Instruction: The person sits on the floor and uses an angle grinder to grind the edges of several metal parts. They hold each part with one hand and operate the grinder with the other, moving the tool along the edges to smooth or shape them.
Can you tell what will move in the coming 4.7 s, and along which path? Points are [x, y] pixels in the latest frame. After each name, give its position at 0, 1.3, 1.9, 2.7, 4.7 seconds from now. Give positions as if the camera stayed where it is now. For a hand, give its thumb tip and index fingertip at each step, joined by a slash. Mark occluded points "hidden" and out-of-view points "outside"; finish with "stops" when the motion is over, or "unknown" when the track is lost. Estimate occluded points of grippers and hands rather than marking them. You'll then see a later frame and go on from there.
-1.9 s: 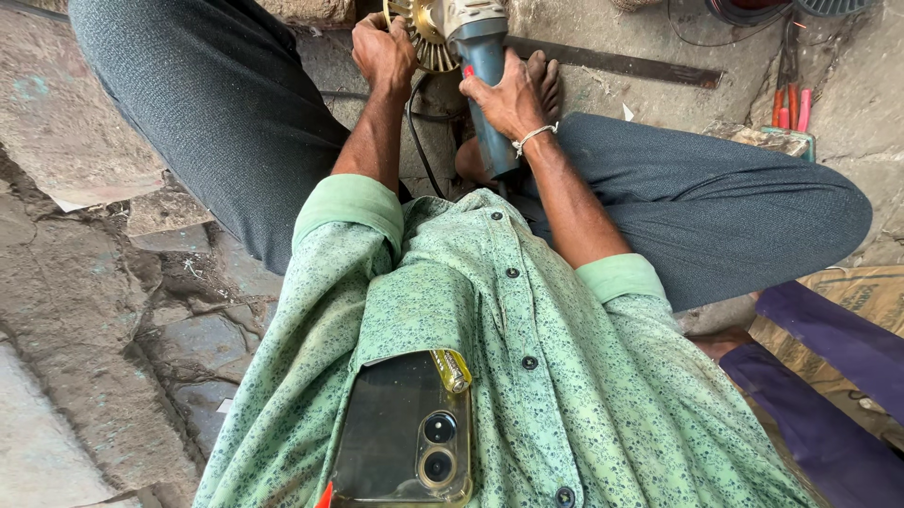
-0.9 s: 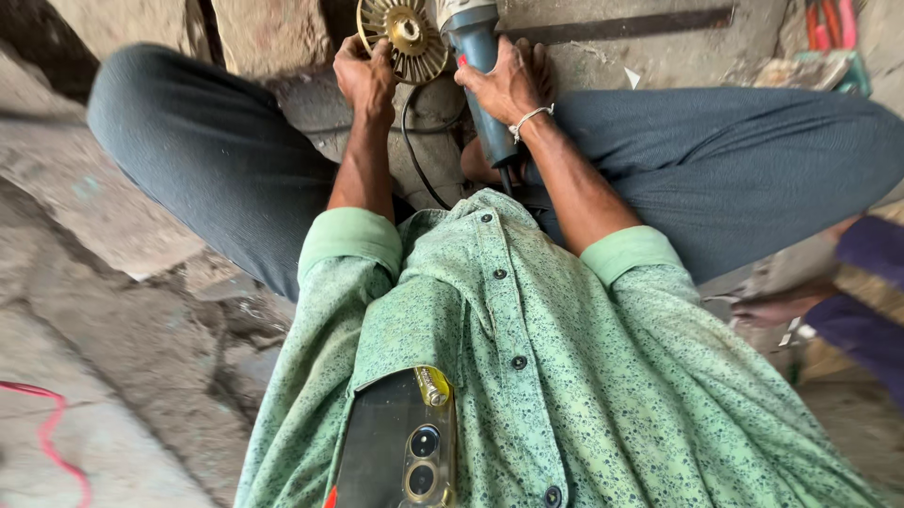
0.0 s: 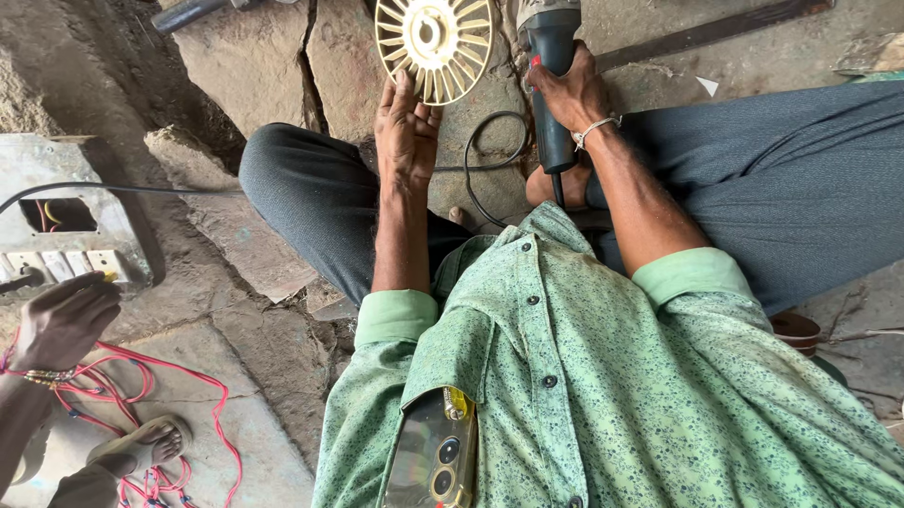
blue angle grinder: [551, 63] [572, 44] [574, 31] [543, 33] [561, 47]
brass vaned impeller: [432, 35] [449, 7] [445, 27] [448, 15] hidden
left hand: [400, 79]/[408, 66] [422, 49]/[424, 43] [449, 47]/[418, 48] [461, 33]/[438, 21] [497, 23]/[483, 30]
right hand: [527, 72]/[554, 54] [550, 55]/[573, 38] [550, 34]/[569, 20] [522, 44]/[559, 15] [539, 69]/[569, 15]

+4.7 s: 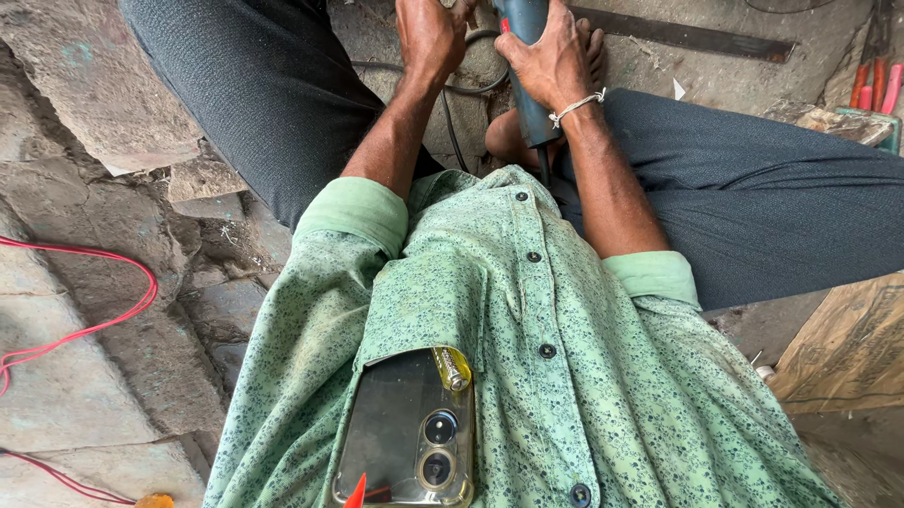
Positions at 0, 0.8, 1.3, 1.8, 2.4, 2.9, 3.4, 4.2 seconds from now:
blue angle grinder: [528, 31] [545, 8] [544, 7] [536, 16] [527, 59] [540, 70] [542, 87] [531, 97]
brass vaned impeller: hidden hidden outside outside [475, 6] [477, 32] [500, 62] hidden
left hand: outside outside outside outside [460, 28]/[443, 7] [472, 36]/[458, 6] [473, 43]/[478, 47] unknown
right hand: [502, 45]/outside [515, 5]/outside [514, 7]/outside [507, 17]/outside [504, 60]/[548, 43] [515, 76]/[548, 62] [525, 85]/[535, 77] [514, 99]/[528, 84]

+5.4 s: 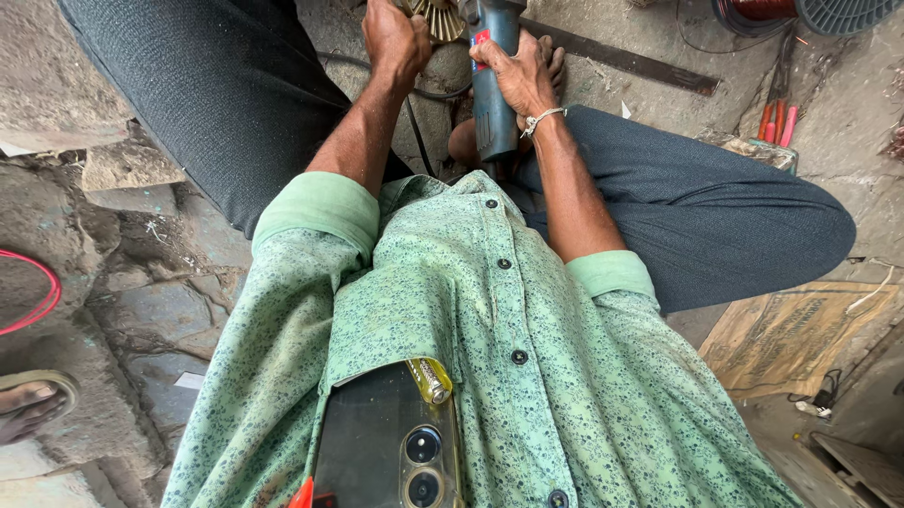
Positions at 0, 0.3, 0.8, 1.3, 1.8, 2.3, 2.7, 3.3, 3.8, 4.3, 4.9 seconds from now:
blue angle grinder: [494, 56] [480, 62] [474, 66] [470, 69] [502, 24] [519, 14] [524, 2] [483, 22] [481, 19] [513, 9] outside
brass vaned impeller: [435, 11] [424, 14] [414, 16] [406, 10] outside stops
left hand: [415, 13]/outside [407, 18]/outside [396, 31]/outside [380, 40]/outside [458, 35]/outside [514, 107]/[481, 54] [522, 94]/[497, 48] [409, 20]/outside [427, 31]/[419, 6] outside outside
right hand: [473, 51]/[488, 45] [456, 56]/[474, 46] [450, 65]/[476, 50] [447, 69]/[474, 65] [507, 9]/[495, 1] outside outside [457, 24]/[502, 5] [453, 28]/outside outside/[516, 4] outside

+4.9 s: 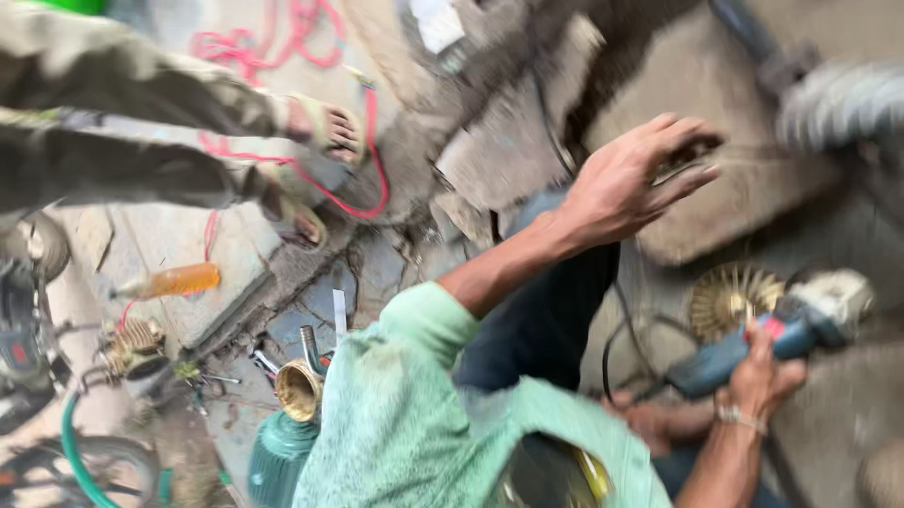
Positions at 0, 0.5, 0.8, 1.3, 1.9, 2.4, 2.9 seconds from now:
blue angle grinder: [770, 339] [765, 319] [783, 338] [769, 392] [744, 462] [738, 383] [739, 319]
rusty round metal pump plate: hidden hidden hidden hidden [369, 180] [600, 245] [647, 229]
left hand: [719, 176]/[723, 136] [461, 256]/[484, 260] [370, 242]/[423, 216] [56, 103]/[67, 104] [368, 198]/[378, 174] [572, 284]/[582, 246] [626, 251]/[630, 229]
right hand: [755, 323]/[762, 327] [746, 306]/[762, 303] [761, 318]/[778, 311] [759, 391]/[764, 371] [816, 483]/[757, 423] [778, 390]/[739, 358] [788, 316]/[741, 283]

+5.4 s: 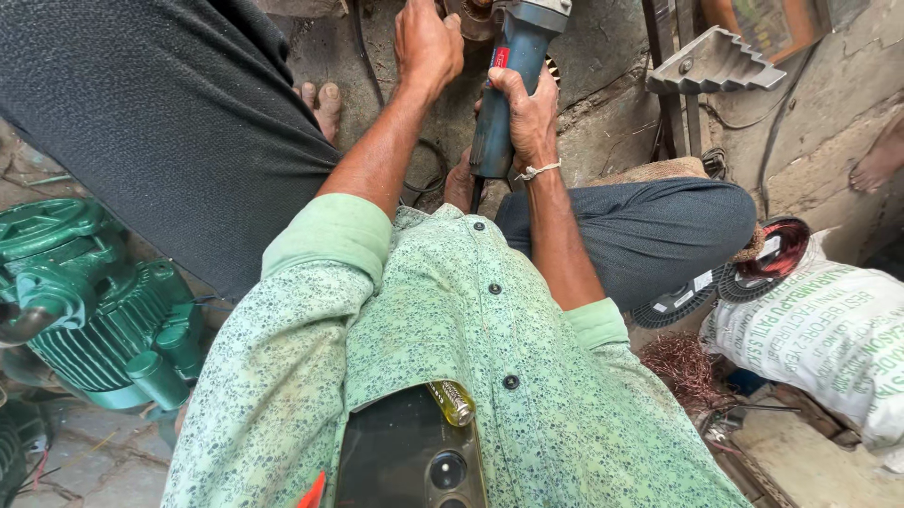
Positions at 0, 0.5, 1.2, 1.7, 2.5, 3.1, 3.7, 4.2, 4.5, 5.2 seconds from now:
blue angle grinder: [514, 68] [504, 63] [509, 73] [509, 73] [515, 68] [514, 65] [502, 68] [496, 67] [507, 68] [495, 76]
right hand: [496, 71]/[505, 67] [483, 70]/[496, 64] [487, 80]/[500, 72] [488, 81]/[504, 69] [493, 78]/[510, 63] [489, 75]/[507, 59] [478, 79]/[497, 64] [474, 79]/[491, 62] [481, 75]/[498, 62] [472, 85]/[490, 71]

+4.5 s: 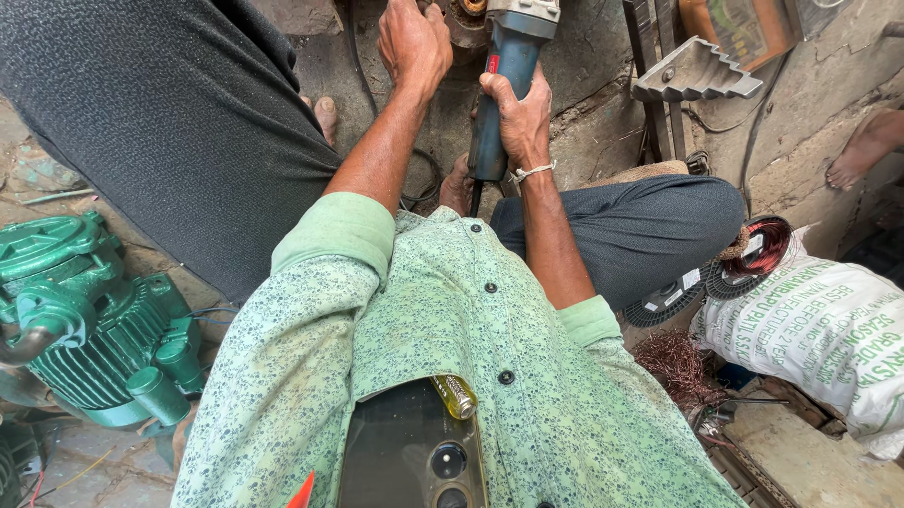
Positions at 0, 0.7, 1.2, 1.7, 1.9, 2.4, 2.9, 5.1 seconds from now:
blue angle grinder: [508, 71] [497, 78] [488, 80] [490, 80] [517, 76] [515, 78] [524, 79] [538, 87]
left hand: outside outside outside/[426, 1] outside outside outside/[447, 1] outside unknown
right hand: [484, 77]/[499, 65] [475, 87]/[491, 74] [465, 91]/[484, 75] [468, 91]/[486, 73] [496, 85]/[509, 73] [496, 88]/[510, 75] [501, 88]/[515, 76] [518, 84]/[531, 75]

